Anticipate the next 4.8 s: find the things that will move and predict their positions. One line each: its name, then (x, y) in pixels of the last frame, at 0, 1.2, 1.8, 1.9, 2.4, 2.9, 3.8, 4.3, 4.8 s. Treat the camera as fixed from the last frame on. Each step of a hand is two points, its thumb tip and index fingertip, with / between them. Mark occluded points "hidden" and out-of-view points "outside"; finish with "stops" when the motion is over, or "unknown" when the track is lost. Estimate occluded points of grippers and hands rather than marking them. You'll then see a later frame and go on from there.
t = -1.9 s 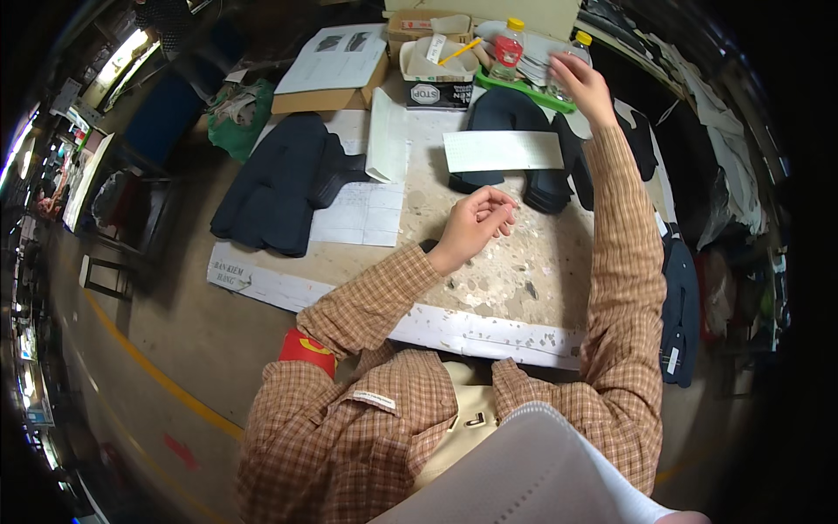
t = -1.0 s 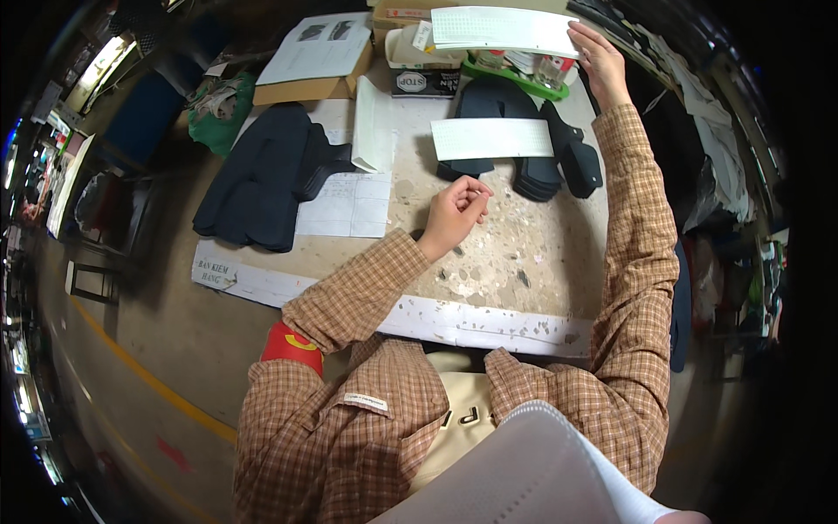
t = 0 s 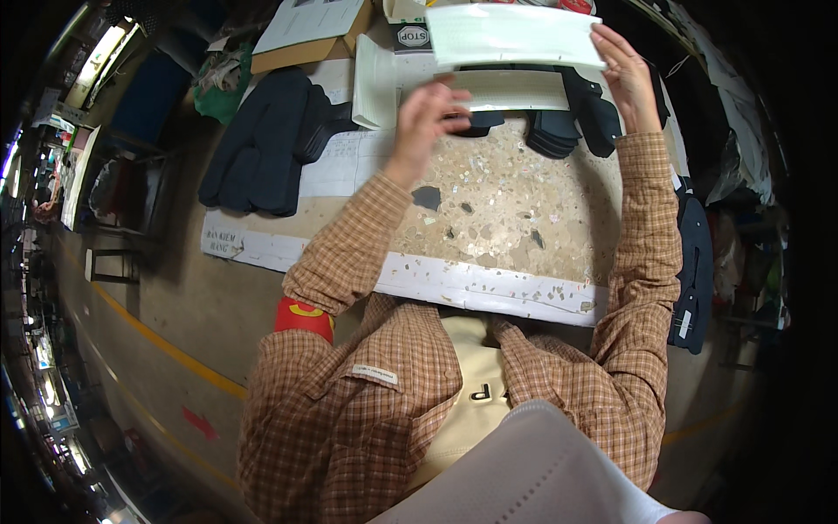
pale green sticker sheet: (513, 35) (506, 65) (508, 93) (509, 94) (506, 90) (495, 92) outside hidden hidden
pale green sticker sheet: (512, 90) (512, 90) (508, 97) (510, 98) (509, 97) (499, 96) outside hidden hidden
stack of dark U-shaped shoe uppers: (534, 115) (534, 115) (534, 115) (534, 115) (534, 115) (534, 115) (534, 115) (534, 115) (517, 78)
left hand: (441, 88)/(454, 82) (409, 88)/(407, 82) (438, 105)/(437, 96) (438, 107)/(436, 96) (435, 103)/(439, 102) (440, 105)/(442, 106) (433, 102)/(439, 97) (461, 121)/(446, 98) (466, 117)/(449, 98)
right hand: (601, 37)/(595, 25) (574, 65)/(577, 51) (552, 86)/(557, 45) (553, 84)/(559, 45) (562, 71)/(557, 57) (545, 81)/(536, 66) outside (565, 90)/(575, 92) (560, 125)/(574, 127)

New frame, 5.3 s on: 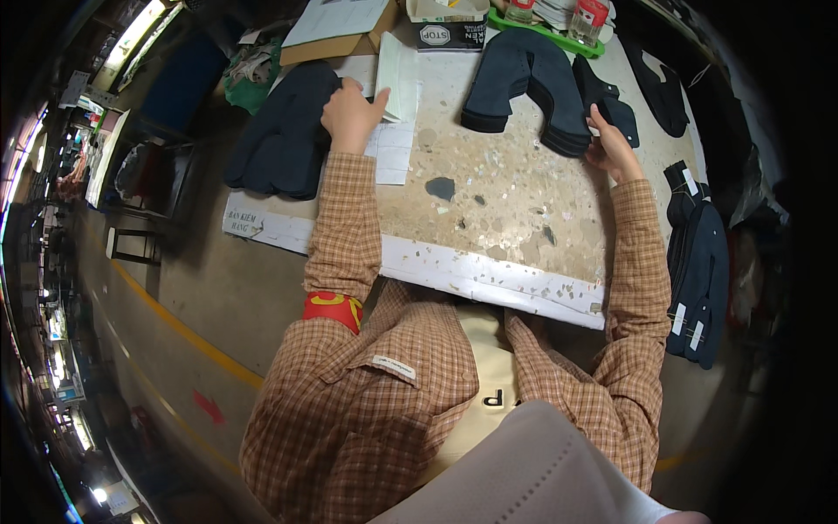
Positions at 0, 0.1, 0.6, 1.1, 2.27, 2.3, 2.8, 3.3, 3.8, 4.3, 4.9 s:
folded sticker sheet with white backing: (397, 76) (397, 76) (373, 54) (346, 39) (374, 40) (377, 40) (387, 45) (395, 43) (412, 49) (444, 57) (538, 164)
stack of dark U-shaped shoe uppers: (528, 76) (526, 74) (521, 77) (509, 85) (514, 88) (514, 89) (540, 145) (544, 145) (534, 97) stops
left hand: (387, 95)/(357, 91) (391, 98)/(361, 91) (345, 74)/(347, 74) (315, 70)/(322, 69) (337, 73)/(347, 71) (338, 73)/(348, 70) (347, 69)/(355, 69) (351, 67)/(361, 66) (364, 69)/(373, 64) (387, 72)/(393, 69) (489, 129)/(492, 114)
right hand: (589, 103)/(579, 123) (585, 102)/(576, 127) (560, 106)/(566, 126) (553, 104)/(560, 107) (532, 54)/(555, 37) (534, 55)/(560, 39) (583, 121)/(615, 128) (609, 174)/(611, 171) (599, 158)/(600, 159) (638, 160)/(638, 156) (607, 150)/(601, 126)

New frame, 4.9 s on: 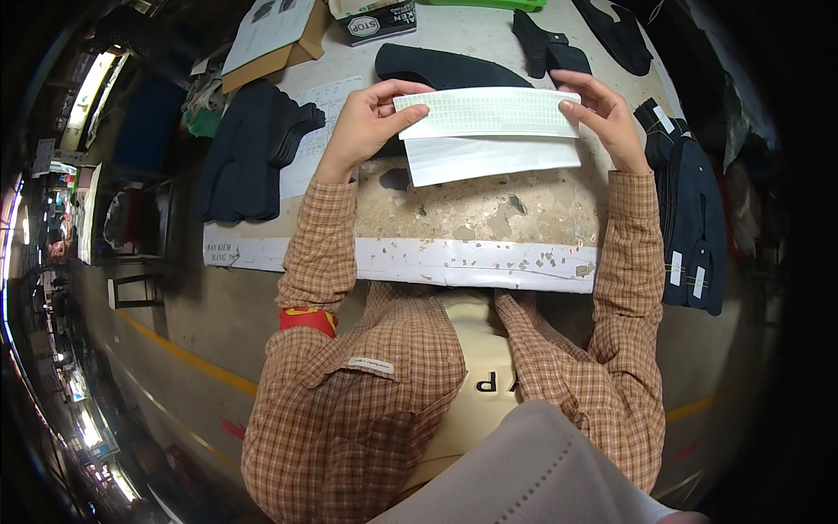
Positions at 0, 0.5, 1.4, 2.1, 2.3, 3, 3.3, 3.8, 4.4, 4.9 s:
folded sticker sheet with white backing: (490, 134) (484, 89) (463, 117) (462, 122) (465, 123) (475, 124) (479, 125) (481, 129) stops
left hand: (427, 109)/(429, 93) (337, 79)/(409, 63) (469, 132)/(461, 113) (476, 136)/(466, 113) (474, 136)/(464, 115) (476, 137)/(467, 114) stops
right hand: (562, 103)/(552, 78) (584, 80)/(574, 68) (496, 126)/(494, 115) (492, 128)/(495, 117) (493, 130)/(496, 122) (495, 132)/(493, 96) (489, 133)/(488, 93) (491, 137)/(486, 98) (488, 137)/(477, 95) (494, 134)/(493, 87)

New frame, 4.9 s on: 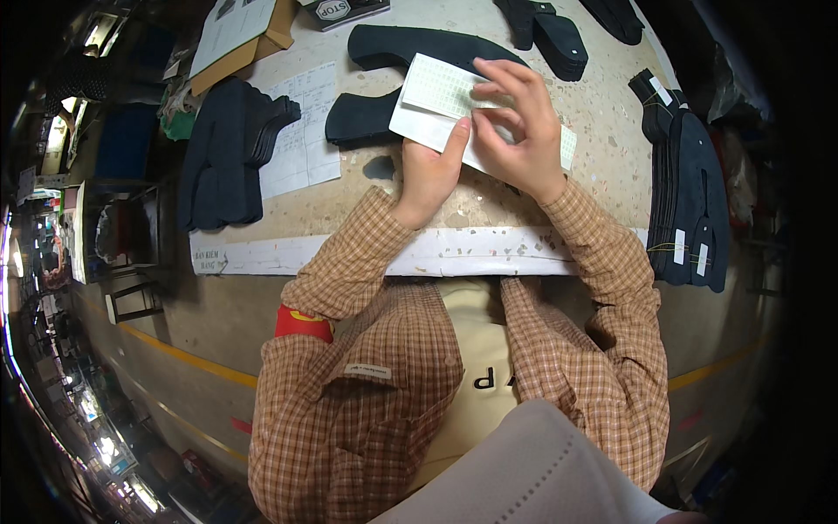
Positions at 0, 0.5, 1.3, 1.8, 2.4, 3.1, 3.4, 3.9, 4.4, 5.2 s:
folded sticker sheet with white backing: (471, 114) (469, 197) stops
stack of dark U-shaped shoe uppers: (435, 47) (435, 47) (440, 73) stops
left hand: (464, 123)/(455, 96) (438, 212)/(468, 227) (495, 129)/(487, 94) (482, 91)/(489, 80) (488, 96)/(492, 76) (476, 91)/(482, 80) (491, 110)/(488, 85) (485, 102)/(489, 85) (482, 105)/(492, 87) (470, 79)/(483, 74)
right hand: (482, 114)/(478, 63) (579, 57)/(570, 43) (512, 81)/(517, 77) (546, 59)/(550, 56) (543, 62)/(540, 47) (536, 67)/(542, 47) (516, 81)/(520, 70) (509, 87)/(517, 75) (548, 65)/(557, 58) (521, 80)/(526, 69)

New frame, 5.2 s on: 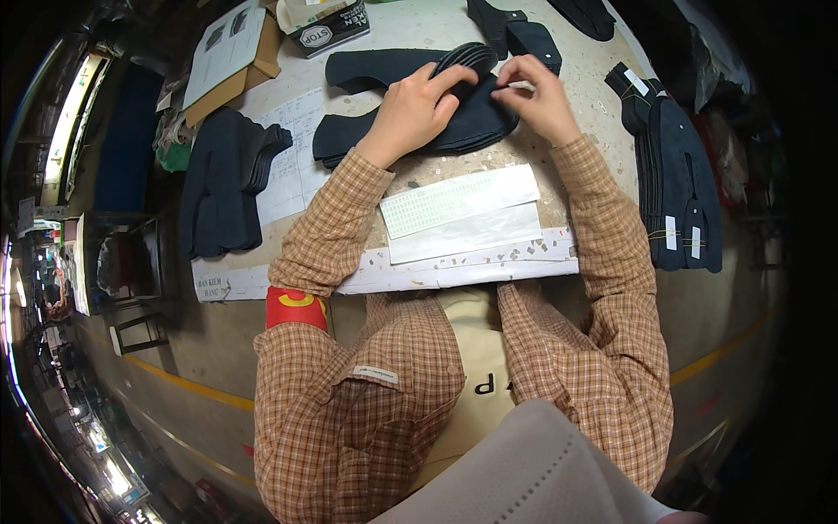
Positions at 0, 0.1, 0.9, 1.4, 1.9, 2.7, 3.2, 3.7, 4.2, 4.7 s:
stack of dark U-shaped shoe uppers: (419, 97) (417, 97) (415, 98) (410, 99) (413, 101) (413, 103) (410, 123) stops
curled bunch of dark shoe uppers: hidden hidden hidden hidden hidden hidden (326, 88) (329, 97) (344, 77) (313, 97)
left hand: (450, 94)/(461, 88) (452, 97)/(460, 93) (474, 137)/(465, 100) (476, 135)/(465, 100) (472, 127)/(470, 105) (468, 125)/(466, 104) (277, 77)/(268, 72) (286, 99)/(275, 91) (331, 105)/(319, 76) (276, 114)/(272, 96)
right hand: (499, 90)/(502, 78) (487, 103)/(487, 89) (492, 105)/(485, 93) (494, 103)/(489, 88) (526, 75)/(522, 65) (527, 66)/(523, 62) (493, 96)/(485, 90) (471, 146)/(465, 137) (471, 168)/(464, 156) (477, 178)/(459, 159)

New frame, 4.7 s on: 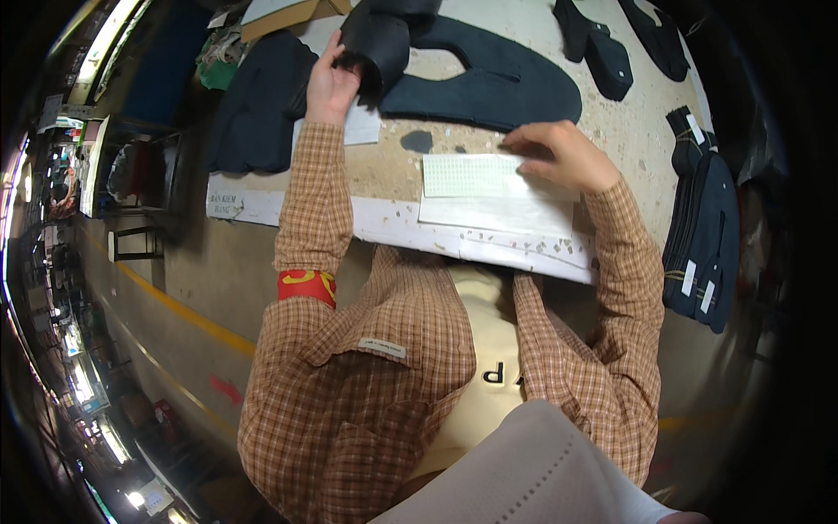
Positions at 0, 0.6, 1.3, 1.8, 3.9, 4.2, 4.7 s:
folded sticker sheet with white backing: (498, 193) (502, 145) (537, 105) (528, 110) stops
left hand: (338, 48)/(338, 30) (398, 108)/(415, 90) (508, 105)/(511, 99) (503, 101)/(507, 97) stops
right hand: (524, 164)/(512, 140) (541, 110)/(529, 101) (545, 96)/(545, 87) (519, 109)/(520, 97) (532, 103)/(532, 95) (525, 102)/(525, 94) (519, 107)/(524, 68)

